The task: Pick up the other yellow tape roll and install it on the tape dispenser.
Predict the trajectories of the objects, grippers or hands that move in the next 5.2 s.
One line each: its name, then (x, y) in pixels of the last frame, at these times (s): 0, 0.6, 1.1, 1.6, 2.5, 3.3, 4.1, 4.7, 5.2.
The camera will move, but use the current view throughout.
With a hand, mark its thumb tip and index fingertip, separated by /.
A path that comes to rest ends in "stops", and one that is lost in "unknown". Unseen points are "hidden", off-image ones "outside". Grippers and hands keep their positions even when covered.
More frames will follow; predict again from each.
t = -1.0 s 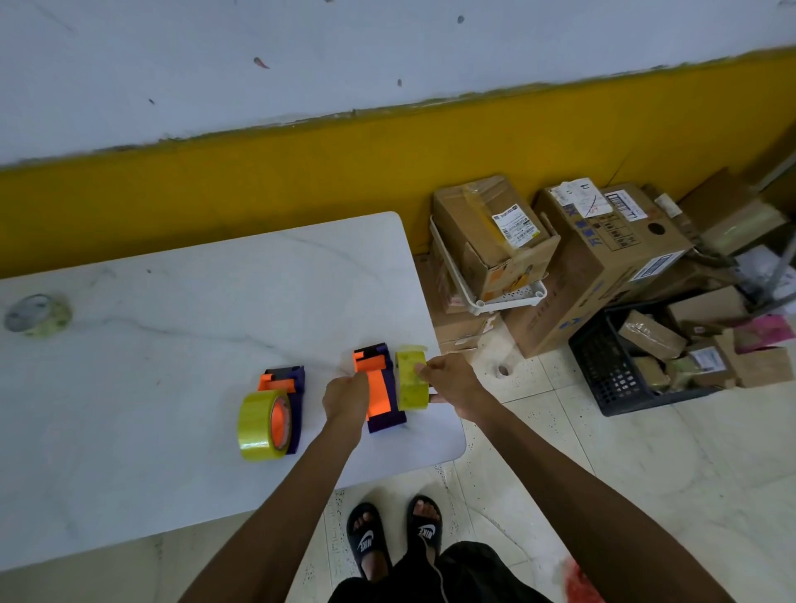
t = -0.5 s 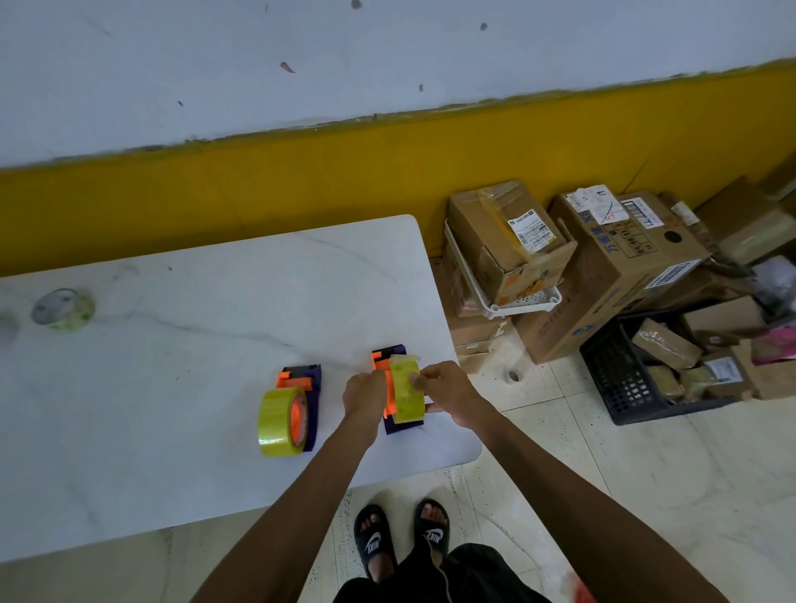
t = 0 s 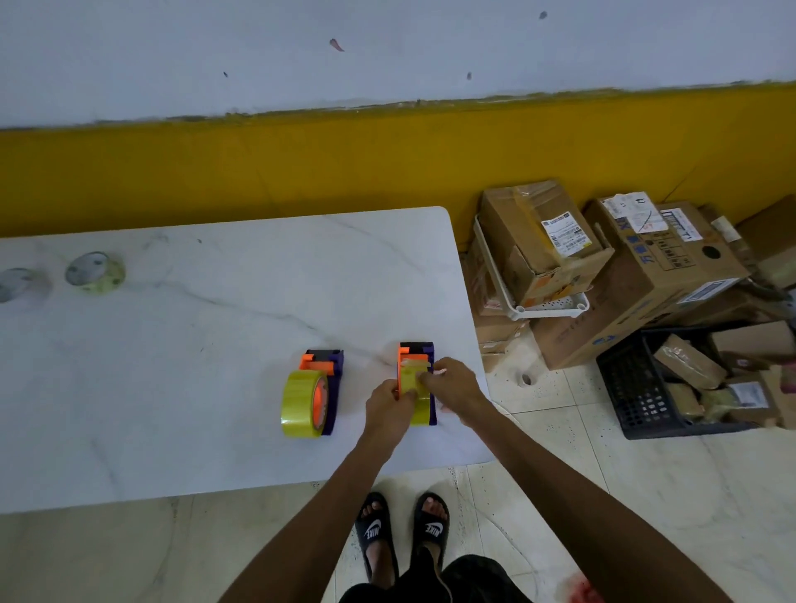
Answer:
yellow tape roll: (415, 387) (416, 390) (416, 390) (414, 385) (409, 378) (410, 407) (395, 387) (393, 355) (396, 381)
orange and blue tape dispenser: (417, 375) (412, 379) (413, 377) (413, 373) (407, 369) (412, 383) (406, 351) (398, 346) (399, 366)
left hand: (409, 391)/(412, 394) (411, 384)/(407, 403) (416, 375)/(400, 391) (434, 392)/(397, 389) (433, 379)/(392, 383) (421, 425)/(394, 414) (416, 399)/(392, 397) (413, 343)/(383, 357) (415, 383)/(386, 386)
right hand: (425, 376)/(430, 376) (407, 360)/(413, 367) (412, 361)/(416, 366) (408, 358)/(420, 362) (412, 348)/(416, 344) (443, 315)/(441, 311) (406, 333)/(392, 346) (425, 355)/(389, 361) (435, 407)/(394, 448)

